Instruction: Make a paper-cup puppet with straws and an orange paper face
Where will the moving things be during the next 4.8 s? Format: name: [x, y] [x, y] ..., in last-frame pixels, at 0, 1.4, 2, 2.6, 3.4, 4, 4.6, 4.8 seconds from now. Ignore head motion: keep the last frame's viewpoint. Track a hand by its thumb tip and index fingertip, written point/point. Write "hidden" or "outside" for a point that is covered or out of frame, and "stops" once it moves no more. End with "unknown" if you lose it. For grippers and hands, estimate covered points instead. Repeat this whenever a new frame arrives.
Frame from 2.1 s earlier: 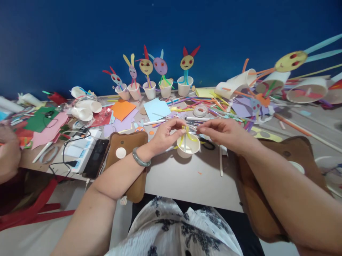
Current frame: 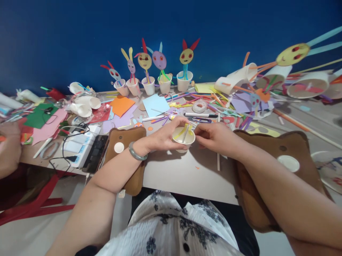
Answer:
white paper cup with yellow strips and straw: [183, 137] [187, 132] [192, 133] [190, 132] [181, 140] [184, 143] stops
left hand: [188, 150]/[192, 125] [183, 129]/[178, 127] [185, 128]/[176, 127] [180, 123]/[177, 122] [186, 128]/[183, 125] [191, 131]/[187, 127] [190, 131]/[186, 128] [189, 130]/[184, 130]
right hand: [195, 137]/[197, 139] [187, 131]/[201, 134] [189, 136]/[199, 132] [188, 136]/[203, 132] [179, 145]/[194, 140] [187, 129]/[189, 130] stops

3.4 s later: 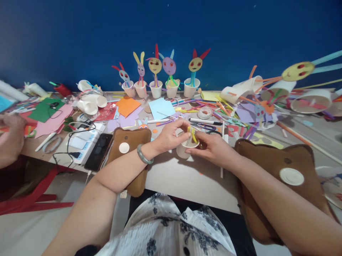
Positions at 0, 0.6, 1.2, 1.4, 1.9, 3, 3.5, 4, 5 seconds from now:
white paper cup with yellow strips and straw: [187, 145] [190, 148] [190, 148] [189, 148] [191, 140] [188, 126] [187, 131] [188, 129] [174, 113]
left hand: [193, 133]/[189, 130] [198, 137]/[194, 132] [198, 136]/[193, 133] [197, 135]/[191, 135] [192, 155]/[198, 123] [194, 138]/[186, 115] [190, 144]/[191, 118] [191, 144]/[189, 115] [177, 112]/[167, 105]
right hand: [184, 149]/[199, 146] [194, 134]/[196, 136] [195, 135]/[197, 137] [194, 135]/[196, 137] [197, 132]/[198, 133] [196, 133]/[196, 121] [193, 137]/[192, 124] [193, 138]/[193, 121] [197, 130]/[197, 125]

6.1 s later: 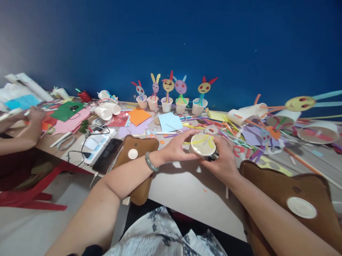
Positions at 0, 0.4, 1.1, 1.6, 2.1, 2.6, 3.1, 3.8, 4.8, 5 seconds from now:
white paper cup with yellow strips and straw: [203, 146] [199, 147] [195, 151] stops
left hand: [202, 158]/[203, 131] [200, 149]/[197, 141] [198, 152]/[198, 152] [198, 153]/[198, 152] [198, 154]/[197, 153] [198, 142]/[195, 142] [199, 140]/[193, 144] [199, 141]/[191, 148] stops
right hand: [196, 153]/[204, 133] [194, 154]/[199, 134] [191, 159]/[191, 140] [190, 158]/[192, 140] [190, 159]/[192, 140] [191, 159]/[193, 139] [189, 160]/[192, 139] stops

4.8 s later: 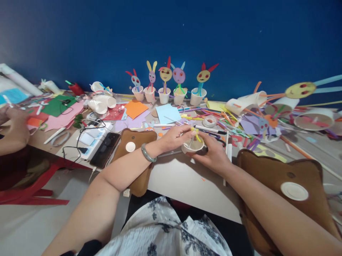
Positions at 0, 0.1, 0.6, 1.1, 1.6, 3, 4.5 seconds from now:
white paper cup with yellow strips and straw: [193, 144] [193, 144] [194, 142] [194, 141] [198, 137] [194, 141] [196, 147]
black-handled scissors: [206, 148] [206, 148] [206, 148] [206, 148] [206, 148] [206, 148] [215, 144]
left hand: [199, 131]/[192, 139] [199, 131]/[192, 139] [195, 126]/[195, 134] [193, 123]/[194, 130] [190, 119]/[187, 126] [200, 148]/[197, 131] [199, 149]/[200, 141]
right hand: [188, 151]/[191, 131] [187, 152]/[191, 131] [188, 149]/[194, 129] [188, 149]/[193, 128] [190, 145]/[201, 126] [189, 151]/[195, 129] [217, 149]/[219, 147]

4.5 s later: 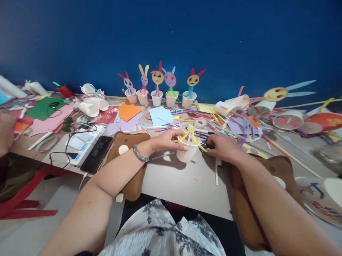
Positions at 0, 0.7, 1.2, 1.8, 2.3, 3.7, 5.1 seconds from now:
white paper cup with yellow strips and straw: [187, 148] [187, 149] [190, 153] [187, 156] [181, 143] [182, 144] [190, 140]
black-handled scissors: [205, 144] [221, 126] [212, 136] [206, 140] [217, 125] [197, 136] [202, 147]
left hand: [190, 149]/[191, 142] [190, 155]/[190, 146] [193, 161]/[192, 150] [197, 149]/[191, 148] [189, 134]/[182, 135] [190, 136]/[183, 136] [187, 148]/[190, 124]
right hand: [207, 148]/[209, 147] [208, 136]/[217, 133] [195, 143]/[208, 140] [191, 146]/[205, 144] [202, 131]/[217, 134] [189, 142]/[201, 141] [201, 133]/[205, 132]

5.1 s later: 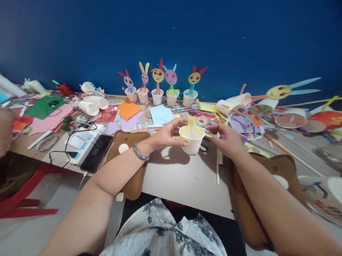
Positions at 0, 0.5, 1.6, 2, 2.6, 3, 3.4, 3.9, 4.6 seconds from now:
left hand: [189, 147]/[191, 122] [191, 145]/[191, 124] [192, 128]/[188, 133] [191, 127]/[187, 132] [189, 128]/[185, 127] [197, 142]/[195, 124] [199, 149]/[192, 127] [196, 143]/[187, 126] [198, 147]/[188, 129]
right hand: [202, 132]/[207, 131] [194, 141]/[199, 131] [198, 139]/[206, 135] [196, 139]/[205, 133] [196, 136]/[207, 130] [193, 139]/[205, 131] [190, 144]/[201, 131] [197, 133]/[200, 132] [196, 136]/[206, 134]

